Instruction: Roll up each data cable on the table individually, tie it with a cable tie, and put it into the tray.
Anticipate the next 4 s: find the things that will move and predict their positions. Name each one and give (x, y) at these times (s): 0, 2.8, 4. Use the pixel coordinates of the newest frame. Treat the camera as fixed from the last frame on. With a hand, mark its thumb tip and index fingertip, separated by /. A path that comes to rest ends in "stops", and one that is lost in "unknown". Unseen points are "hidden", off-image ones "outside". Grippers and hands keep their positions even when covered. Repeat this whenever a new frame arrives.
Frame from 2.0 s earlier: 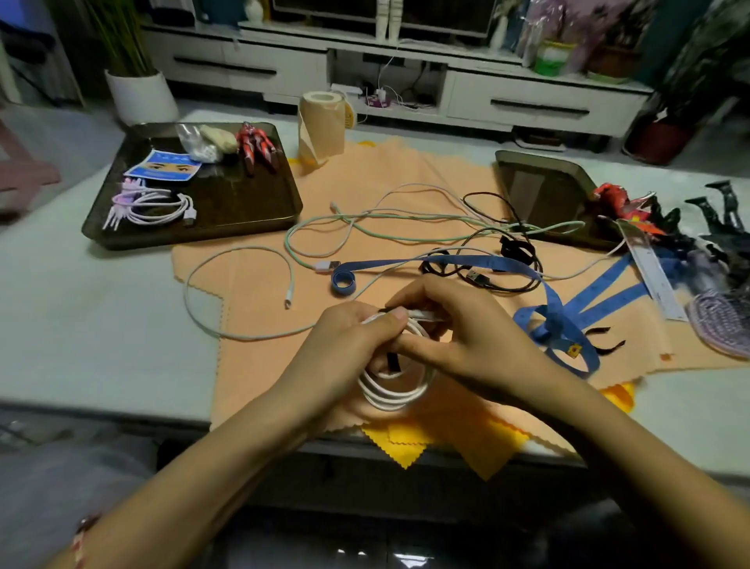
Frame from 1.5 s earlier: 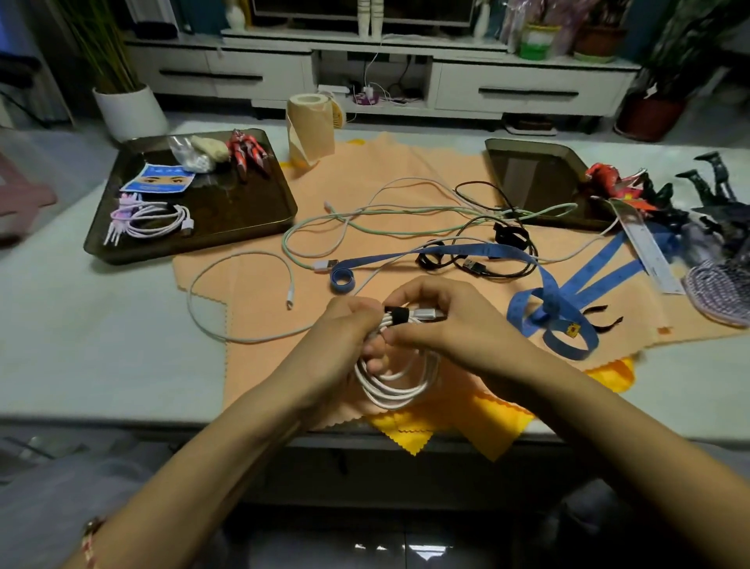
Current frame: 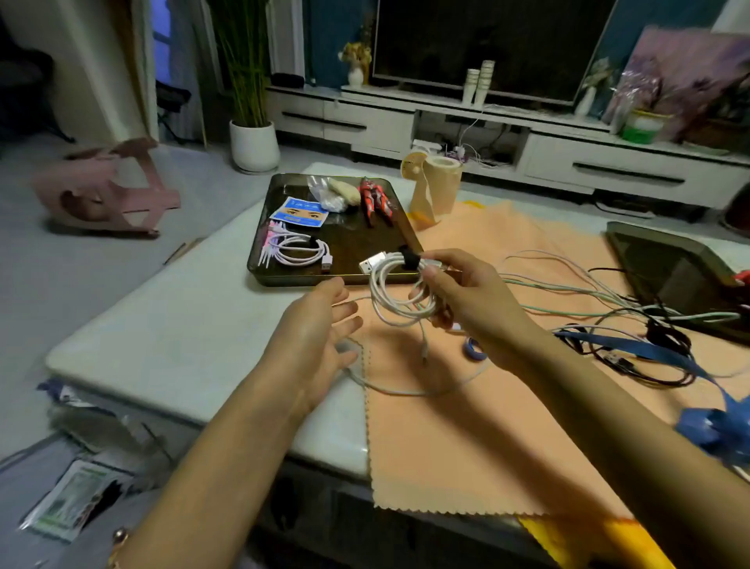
white data cable with black tie: (401, 287) (469, 266) (469, 266)
white data cable: (410, 393) (468, 380) (446, 356)
blue measuring tape: (715, 425) (715, 425) outside
left hand: (343, 278)/(361, 285) (506, 347)/(531, 363) (378, 243)/(388, 258)
right hand: (423, 263)/(412, 259) (541, 328)/(540, 339) (607, 334)/(561, 299)

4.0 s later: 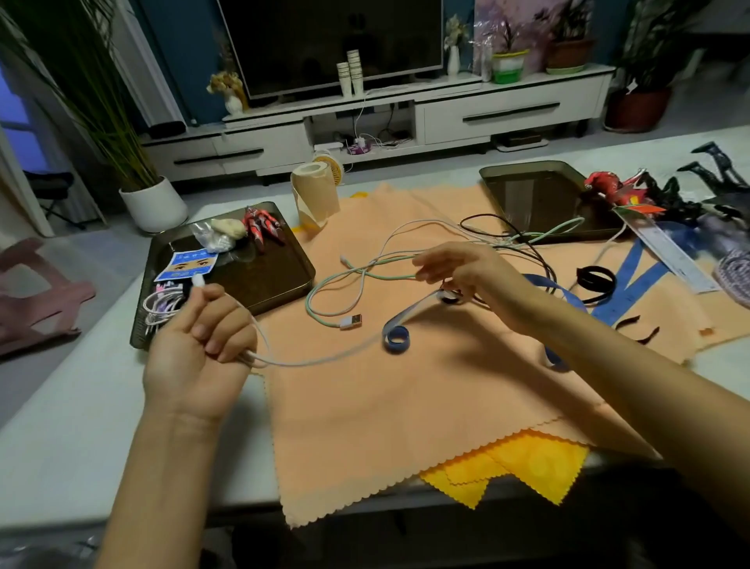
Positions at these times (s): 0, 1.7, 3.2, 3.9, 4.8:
white data cable: (316, 359) (371, 365) (294, 291) (397, 328) (413, 367)
blue measuring tape: (574, 307) (641, 324) stops
left hand: (209, 282)/(211, 296) (375, 313)/(381, 334) (302, 281)/(315, 275) (365, 286)/(367, 306) (389, 313)/(391, 337)
right hand: (450, 283)/(411, 266) (383, 292)/(406, 298) (339, 328)/(304, 296) (397, 313)/(396, 311) (436, 258)/(484, 200)

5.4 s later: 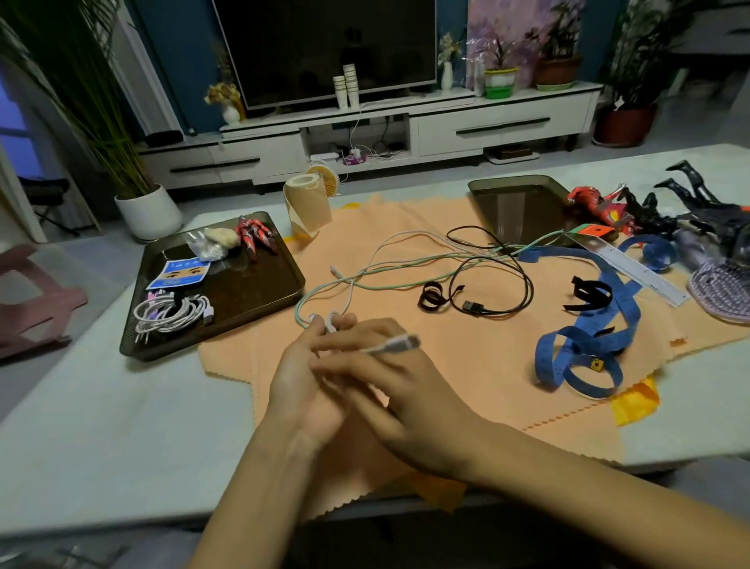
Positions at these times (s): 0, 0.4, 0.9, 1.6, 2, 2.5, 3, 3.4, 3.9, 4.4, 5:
white data cable: (363, 343) (366, 351) (385, 403) (413, 374) (389, 383) (378, 381) (397, 369) (396, 387) (379, 371) (394, 383) (404, 378)
left hand: (320, 306)/(342, 312) (336, 299)/(341, 322) (383, 325)/(406, 368) (388, 310)/(412, 366) (354, 324)/(376, 367) (375, 348)/(388, 348) (366, 320)/(399, 339) (368, 327)/(385, 347) (354, 316)/(374, 350) (370, 314)/(390, 333) (365, 324)/(393, 351)
right hand: (335, 371)/(317, 357) (413, 284)/(396, 282) (384, 319)/(377, 334) (436, 290)/(419, 316) (402, 309)/(406, 317) (372, 323)/(377, 336) (409, 303)/(406, 303) (385, 309)/(392, 327) (391, 309)/(382, 318) (393, 303)/(394, 323) (382, 324)/(384, 352)

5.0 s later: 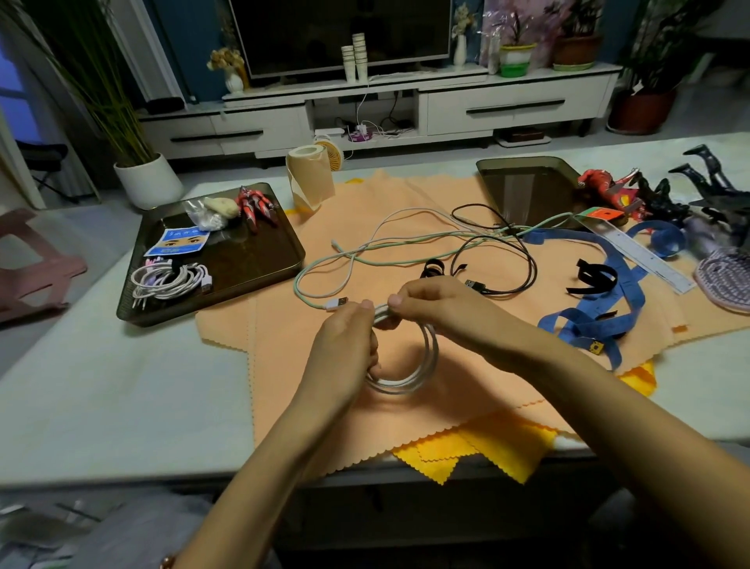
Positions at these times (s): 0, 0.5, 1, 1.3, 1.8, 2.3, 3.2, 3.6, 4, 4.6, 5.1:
white data cable: (402, 352) (391, 358) (393, 353) (323, 298) (350, 320) (328, 299) (414, 373) (410, 371) (399, 365) (394, 358) (388, 351)
left hand: (364, 297)/(392, 325) (351, 295)/(379, 332) (359, 293)/(368, 322) (276, 263)/(291, 282) (311, 261)/(314, 289) (286, 265)/(297, 286) (393, 305)/(403, 344) (369, 289)/(376, 323) (376, 286)/(396, 343) (362, 291)/(382, 319) (359, 297)/(371, 323)
right hand: (382, 297)/(383, 325) (406, 309)/(387, 319) (406, 269)/(406, 271) (338, 379)/(329, 404) (449, 325)/(448, 333) (469, 215)/(418, 206) (390, 292)/(388, 308) (403, 304)/(377, 304) (397, 310)/(376, 307) (390, 297)/(370, 305) (421, 274)/(418, 269)

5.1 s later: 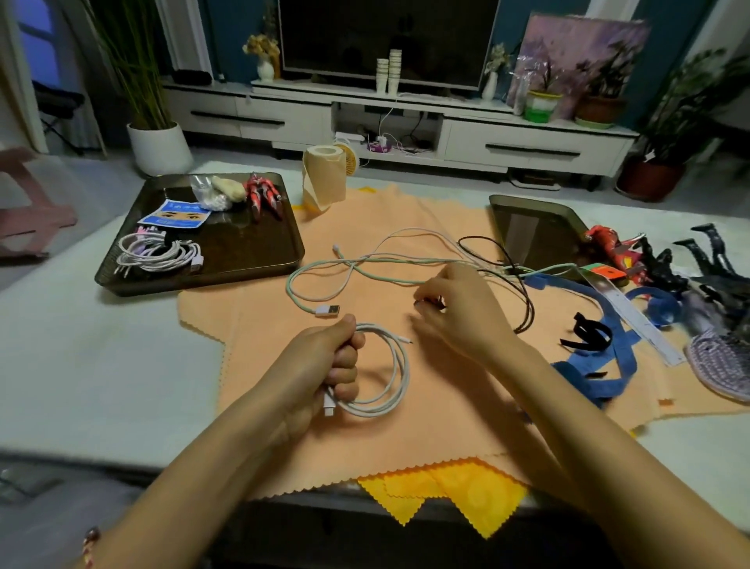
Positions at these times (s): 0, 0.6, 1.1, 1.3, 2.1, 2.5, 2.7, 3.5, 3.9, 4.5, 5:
white data cable: (373, 371) (362, 340) (360, 351) (356, 347) (331, 329) (337, 333) (350, 341) (361, 374) (359, 365) (378, 387) (398, 397)
black cable tie: (435, 303) (397, 314) (380, 337) (376, 325) (351, 307) (336, 301) (344, 307) (358, 313) (348, 347) (379, 369) (396, 362)
black cable tie: (438, 305) (410, 334) (401, 340) (394, 326) (377, 357) (405, 364) (420, 367) stops
left hand: (354, 309)/(361, 339) (366, 295)/(365, 319) (359, 305)/(371, 324) (352, 297)/(362, 319) (315, 283)/(330, 303) (324, 295)/(346, 308) (335, 300)/(356, 314) (334, 295)/(351, 342) (340, 302)/(338, 344) (369, 313)/(366, 367) (392, 322)/(395, 382)
right hand: (419, 297)/(417, 292) (397, 309)/(396, 313) (387, 300)/(378, 312) (405, 284)/(394, 293) (375, 339)/(380, 304) (424, 322)/(425, 295) (438, 316)/(420, 304) (368, 319)/(348, 335) (342, 349)/(349, 393) (369, 368)/(377, 331) (409, 349)/(372, 356)

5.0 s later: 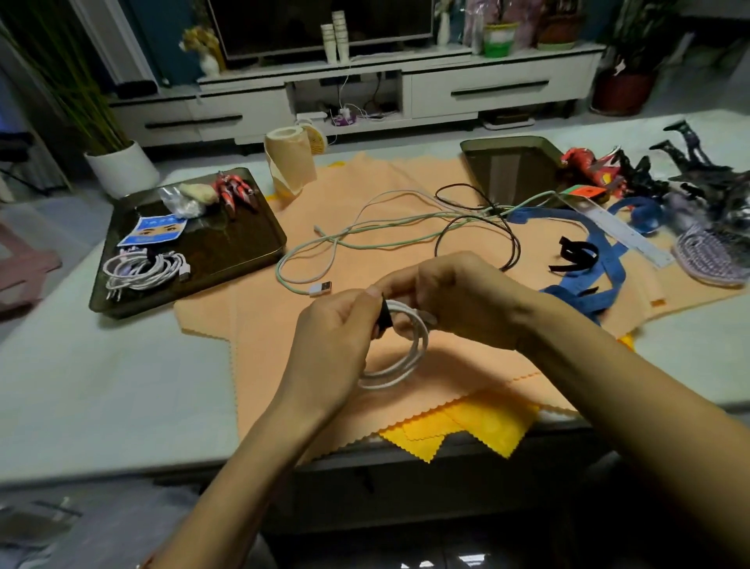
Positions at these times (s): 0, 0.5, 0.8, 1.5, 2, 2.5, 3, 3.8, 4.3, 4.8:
white data cable: (396, 348) (397, 361) (408, 371) (392, 354) (372, 364) (385, 370) (381, 368) (317, 362) (206, 302) (148, 264)
black cable tie: (384, 316) (390, 325) (404, 336) (378, 303) (357, 312) (370, 314) (374, 309) (304, 302) (202, 256) hidden
left hand: (376, 281)/(390, 335) (382, 290)/(388, 345) (396, 302)/(405, 360) (355, 289)/(369, 338) (336, 287)/(356, 335) (351, 289)/(361, 337) (357, 285)/(372, 322) (282, 282)/(312, 305) (150, 267)/(171, 265) (93, 291)/(90, 284)
right hand: (399, 303)/(367, 318) (383, 315)/(367, 308) (401, 323)/(386, 322) (374, 274)/(372, 273) (358, 330)/(355, 324) (374, 324)/(378, 311) (367, 313)/(362, 288) (299, 315)/(282, 275) (200, 261)/(194, 255) (155, 251)/(168, 239)

